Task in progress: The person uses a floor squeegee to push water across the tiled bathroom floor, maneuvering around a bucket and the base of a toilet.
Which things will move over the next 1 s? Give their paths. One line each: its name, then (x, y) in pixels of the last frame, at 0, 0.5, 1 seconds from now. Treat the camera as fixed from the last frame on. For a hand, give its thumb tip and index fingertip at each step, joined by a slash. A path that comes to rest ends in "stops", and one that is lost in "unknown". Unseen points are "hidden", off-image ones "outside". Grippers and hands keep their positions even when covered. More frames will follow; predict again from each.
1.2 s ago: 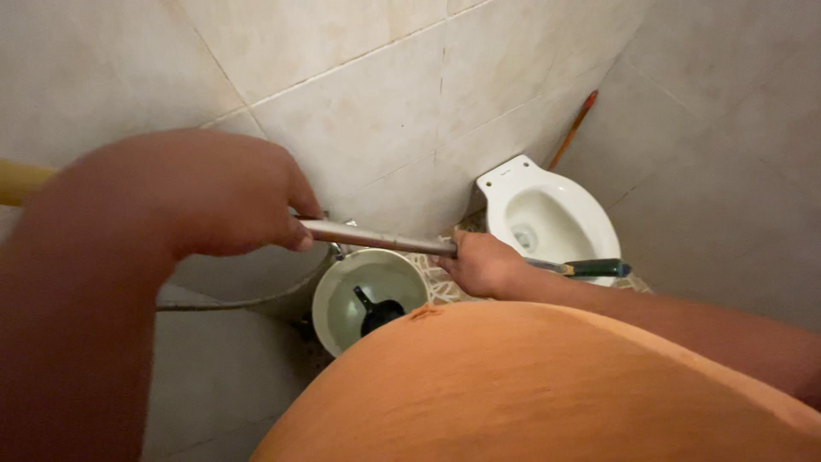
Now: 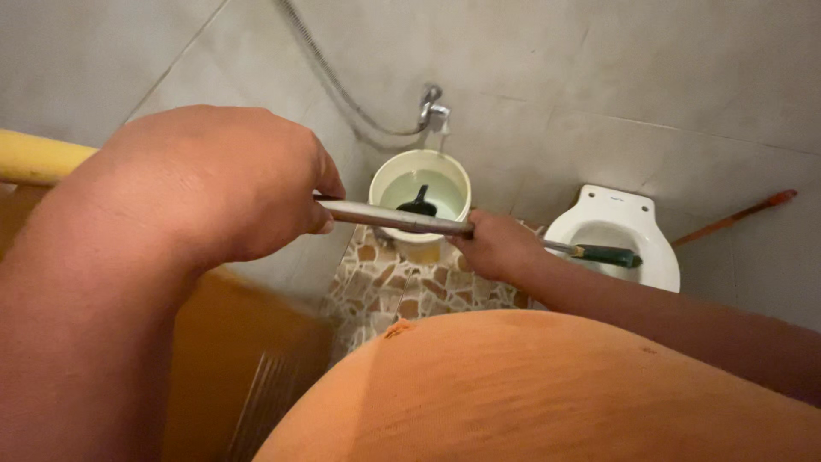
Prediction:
floor squeegee with metal pole and yellow grip: (372, 216) (344, 311) (393, 335)
left hand: (306, 216)/(325, 210) (252, 408)/(283, 371) (348, 405)/(351, 391)
right hand: (449, 237)/(466, 238) (448, 283)/(457, 268) (477, 296)/(478, 287)

